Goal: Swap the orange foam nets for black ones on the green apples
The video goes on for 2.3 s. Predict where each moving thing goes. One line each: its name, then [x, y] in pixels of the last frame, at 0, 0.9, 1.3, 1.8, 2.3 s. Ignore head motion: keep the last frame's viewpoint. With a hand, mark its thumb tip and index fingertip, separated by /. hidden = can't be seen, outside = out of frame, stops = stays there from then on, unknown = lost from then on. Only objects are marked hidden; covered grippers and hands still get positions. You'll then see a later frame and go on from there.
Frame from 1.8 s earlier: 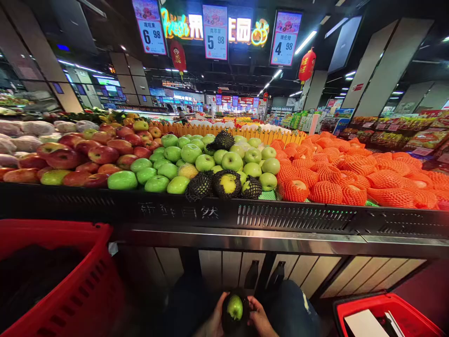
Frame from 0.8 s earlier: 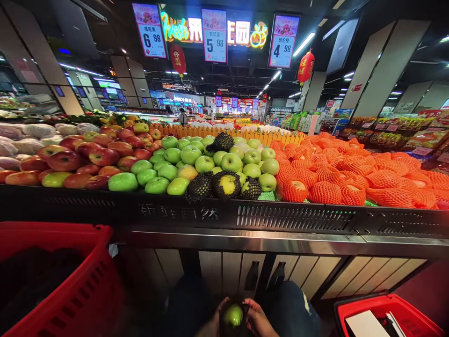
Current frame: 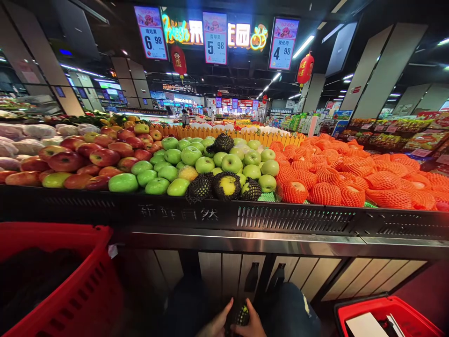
green apple in black foam net: [239, 315] [244, 308] [249, 307] [281, 207] [270, 185]
left hand: [234, 297]/[243, 312] [237, 307]/[233, 300] [235, 307]/[236, 307] [231, 299]/[238, 303] [231, 299]/[239, 304]
right hand: [233, 328]/[242, 302] [247, 300]/[247, 297] [245, 309]/[248, 298] [268, 216]/[283, 194] [262, 189]/[272, 180]

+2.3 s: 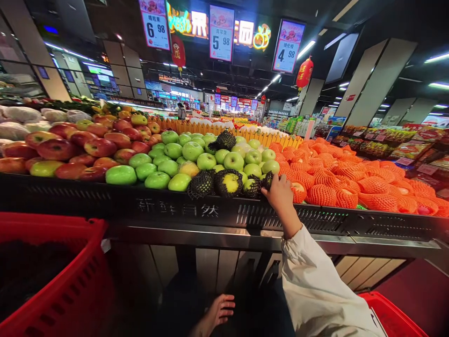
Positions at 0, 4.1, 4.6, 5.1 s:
left hand: [225, 295]/[233, 299] [35, 243]/outside unknown

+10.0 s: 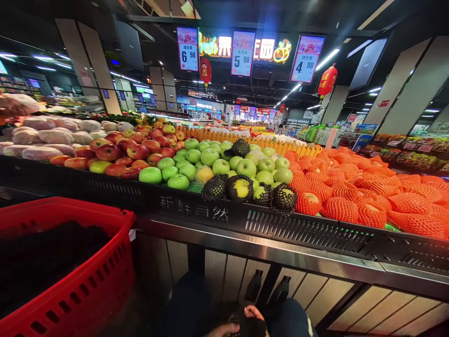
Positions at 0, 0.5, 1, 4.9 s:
black foam net: [247, 323] [237, 318] [233, 321] [237, 315]
right hand: [245, 308]/[246, 313] [252, 307]/[249, 309] [242, 319]/[242, 314] [236, 330]/[239, 308]

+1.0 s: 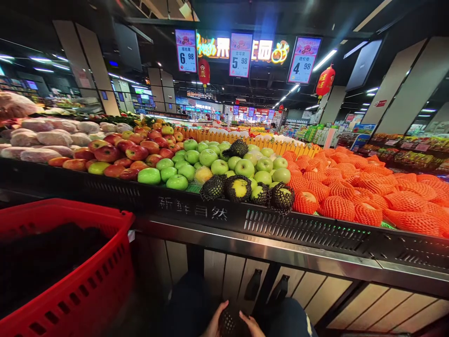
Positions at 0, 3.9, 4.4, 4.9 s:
right hand: [242, 318]/[241, 313] [236, 328]/[239, 307] [236, 322]/[237, 309] [236, 327]/[237, 307]

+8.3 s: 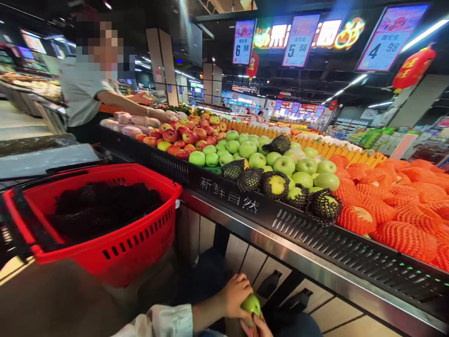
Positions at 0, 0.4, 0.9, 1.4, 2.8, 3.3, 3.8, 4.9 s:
green apple: [250, 306] [256, 304] [256, 305] [255, 306] [256, 315] [254, 313] [245, 302] [254, 309]
black foam net: hidden hidden hidden [141, 163] [246, 302] [247, 311] [245, 299] [249, 302]
left hand: [252, 320]/[252, 294] [183, 182]/[184, 181] [168, 200]/[159, 210] [149, 165]/[149, 162] [248, 288]/[247, 292] [248, 303]/[246, 296] [247, 292]/[249, 293] unknown

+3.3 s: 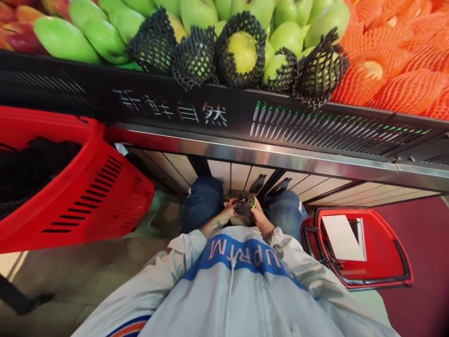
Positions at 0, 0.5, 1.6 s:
green apple: [250, 204] [241, 201] [249, 202]
right hand: [246, 208]/[249, 198] [255, 196]/[249, 199] [239, 212]/[250, 193]

